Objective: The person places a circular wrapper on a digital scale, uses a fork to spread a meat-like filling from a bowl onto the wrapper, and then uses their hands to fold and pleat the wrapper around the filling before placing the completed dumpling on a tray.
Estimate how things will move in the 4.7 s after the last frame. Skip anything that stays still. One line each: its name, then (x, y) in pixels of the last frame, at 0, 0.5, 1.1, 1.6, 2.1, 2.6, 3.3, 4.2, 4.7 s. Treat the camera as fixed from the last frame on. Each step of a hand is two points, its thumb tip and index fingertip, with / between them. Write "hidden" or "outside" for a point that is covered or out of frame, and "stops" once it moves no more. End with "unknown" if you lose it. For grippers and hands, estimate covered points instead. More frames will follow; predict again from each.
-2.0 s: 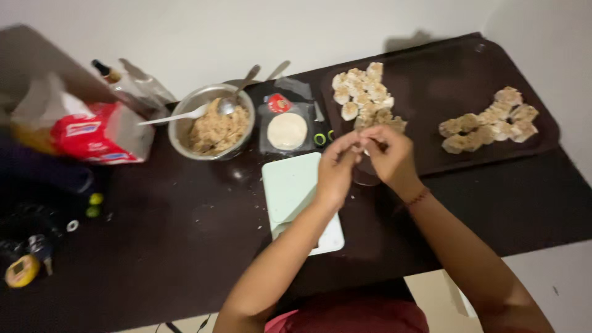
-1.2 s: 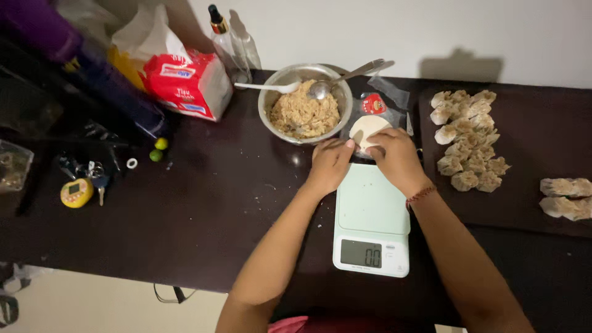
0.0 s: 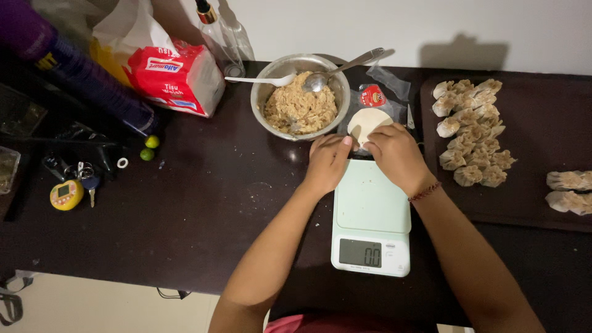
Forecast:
round dumpling wrapper: (370, 127) (370, 127) (371, 128) (369, 128) (367, 129) (367, 129) (372, 129) (312, 168) (271, 144)
metal fork: (350, 65) (350, 65) (350, 65) (350, 65) (350, 65) (350, 65) (350, 65) (350, 65) (328, 76)
left hand: (348, 138)/(353, 156) (349, 137)/(356, 152) (350, 136)/(354, 155) (350, 136)/(353, 154) (349, 136)/(353, 152) (348, 136)/(351, 160) (352, 142)/(355, 147) (308, 161)/(313, 156) (249, 150)/(257, 139)
right hand: (365, 142)/(368, 140) (366, 140)/(367, 142) (364, 140)/(364, 139) (364, 137)/(365, 138) (376, 130)/(376, 131) (373, 135)/(365, 135) (404, 115)/(398, 104) (319, 152)/(320, 134) (305, 93)/(308, 92)

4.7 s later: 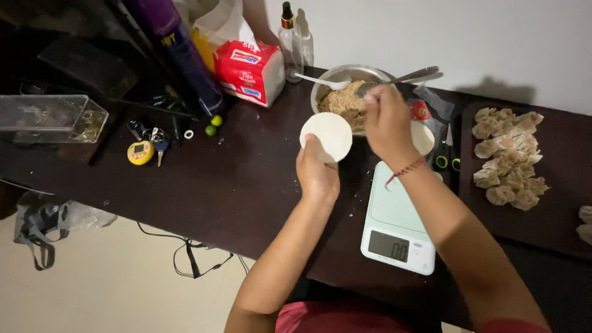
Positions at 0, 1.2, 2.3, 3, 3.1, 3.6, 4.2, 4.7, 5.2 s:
round dumpling wrapper: (327, 137) (333, 132) (319, 134) (363, 116) (363, 119) (362, 125) (360, 120) (369, 120) (417, 176)
metal fork: (388, 85) (390, 95) (399, 95) (420, 100) (419, 102) (424, 107) (418, 114) (435, 134) (472, 177)
left hand: (307, 139)/(313, 131) (314, 134)/(322, 128) (302, 134)/(308, 127) (338, 111)/(349, 107) (338, 113)/(349, 109) (337, 116)/(352, 112) (334, 118)/(347, 112) (341, 117)/(356, 109) (399, 151)/(409, 162)
right hand: (370, 94)/(371, 96) (394, 83)/(381, 97) (440, 91)/(430, 89) (473, 77)/(447, 91) (473, 80)/(447, 92) (481, 80)/(451, 98) (480, 106)/(457, 112) (490, 137)/(478, 145) (564, 199)/(531, 197)

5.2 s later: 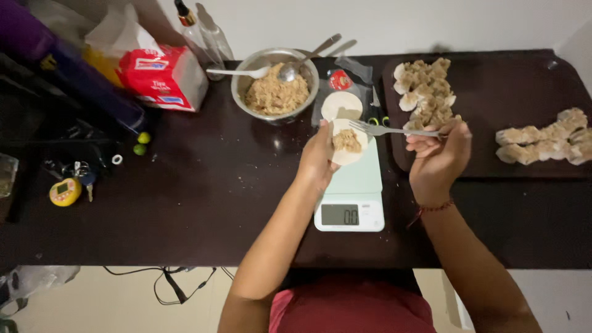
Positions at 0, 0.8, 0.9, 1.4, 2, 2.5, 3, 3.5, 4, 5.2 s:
round dumpling wrapper: (347, 142) (342, 166) (342, 166) (342, 166) (342, 165) (343, 165) (336, 143) (345, 115) (330, 118) (331, 123)
metal fork: (400, 130) (403, 152) (402, 152) (405, 150) (396, 164) (395, 163) (386, 162) (377, 143) (383, 147) (375, 148)
left hand: (324, 122)/(339, 130) (311, 128)/(318, 120) (309, 128)/(316, 120) (315, 132)/(324, 134) (333, 156)/(324, 157) (336, 156)/(332, 160) (324, 134)/(330, 135) (321, 120)/(333, 113) (308, 121)/(319, 114) (307, 125)/(318, 117)
right hand: (466, 128)/(442, 135) (458, 144)/(437, 153) (456, 144)/(434, 151) (459, 144)/(437, 146) (454, 157)/(426, 163) (444, 167)/(418, 165) (406, 180)/(405, 171) (388, 158)/(388, 158) (408, 161)/(401, 159) (389, 159)/(386, 160)

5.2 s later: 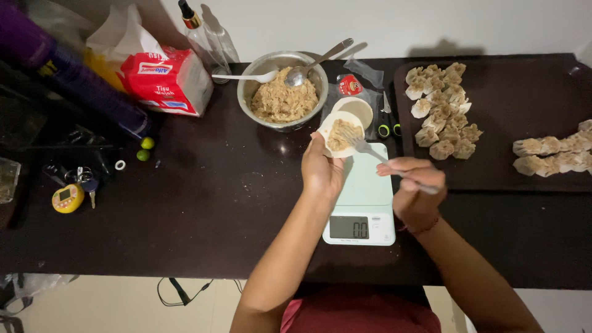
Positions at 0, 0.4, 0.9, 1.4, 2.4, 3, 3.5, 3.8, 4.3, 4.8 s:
round dumpling wrapper: (341, 134) (331, 130) (338, 125) (345, 118) (358, 157) (352, 144) (345, 140) (349, 139) (347, 138) (352, 149)
metal fork: (388, 162) (384, 172) (368, 165) (377, 156) (411, 137) (409, 140) (421, 144) (423, 135) (430, 134) (437, 131)
left hand: (315, 134)/(326, 126) (305, 133)/(315, 123) (314, 129)/(324, 120) (321, 125)/(333, 115) (347, 136)/(356, 147) (331, 130)/(348, 131) (323, 126)/(346, 129) (330, 129)/(348, 129) (323, 127)/(346, 125) (332, 130)/(352, 134)
right hand: (403, 174)/(399, 174) (408, 202)/(405, 193) (377, 191)/(379, 185) (389, 181)/(385, 173) (463, 121)/(434, 131) (453, 130)/(431, 128) (471, 137)/(453, 134) (474, 129)/(457, 133) (485, 129)/(464, 126) (493, 128)/(468, 124)

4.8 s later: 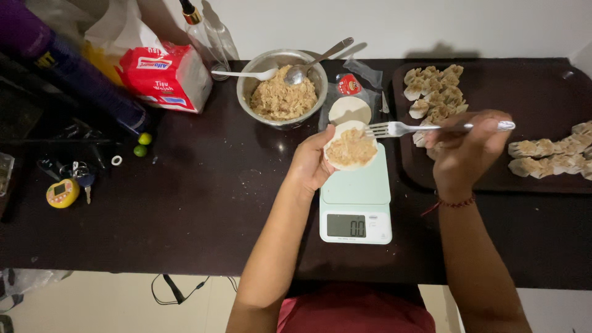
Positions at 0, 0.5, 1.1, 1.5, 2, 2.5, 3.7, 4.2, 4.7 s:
round dumpling wrapper: (352, 146) (351, 124) (348, 141) (360, 155) (365, 139) (358, 139) (352, 141) (349, 140) (343, 138)
metal fork: (437, 129) (416, 139) (400, 146) (410, 137) (417, 138) (423, 136) (409, 145) (427, 144) (403, 148)
left hand: (331, 127)/(351, 131) (319, 116)/(346, 112) (301, 112)/(352, 115) (316, 118)/(369, 133) (344, 128)/(358, 121) (334, 129)/(346, 126) (335, 127)/(346, 125) (330, 128)/(344, 127) (323, 126)/(336, 125)
right hand: (492, 126)/(467, 121) (451, 136)/(426, 143) (457, 145)/(426, 143) (456, 123)/(431, 134) (456, 139)/(435, 136) (465, 132)/(454, 132) (428, 150)/(429, 153) (460, 149)/(445, 145) (428, 158)/(426, 156)

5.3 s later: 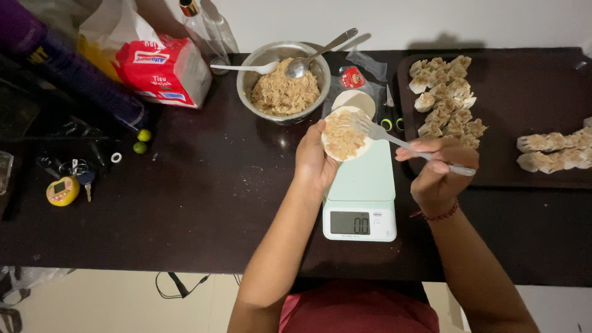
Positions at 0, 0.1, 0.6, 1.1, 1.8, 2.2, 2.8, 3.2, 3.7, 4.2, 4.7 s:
round dumpling wrapper: (346, 133) (343, 132) (344, 131) (340, 128) (339, 129) (329, 123) (328, 125) (327, 126) (337, 130) (323, 124) (324, 124)
metal fork: (410, 147) (408, 150) (402, 152) (401, 151) (403, 147) (423, 146) (418, 150) (391, 155) (379, 160) (392, 162) (411, 158)
left hand: (323, 121)/(338, 120) (319, 121)/(334, 119) (319, 121)/(333, 118) (317, 120)/(328, 116) (317, 121)/(330, 115) (302, 117)/(315, 110) (303, 122)/(316, 113) (301, 124)/(313, 116) (310, 124)/(324, 117) (302, 117)/(314, 109) (298, 123)/(312, 115)
right hand: (440, 163)/(434, 156) (436, 168)/(430, 160) (438, 165)/(424, 158) (426, 174)/(422, 163) (436, 161)/(429, 153) (458, 166)/(450, 151) (451, 166)/(445, 155) (426, 168)/(407, 167) (396, 178)/(396, 172) (419, 184)/(413, 174) (447, 179)/(444, 171)

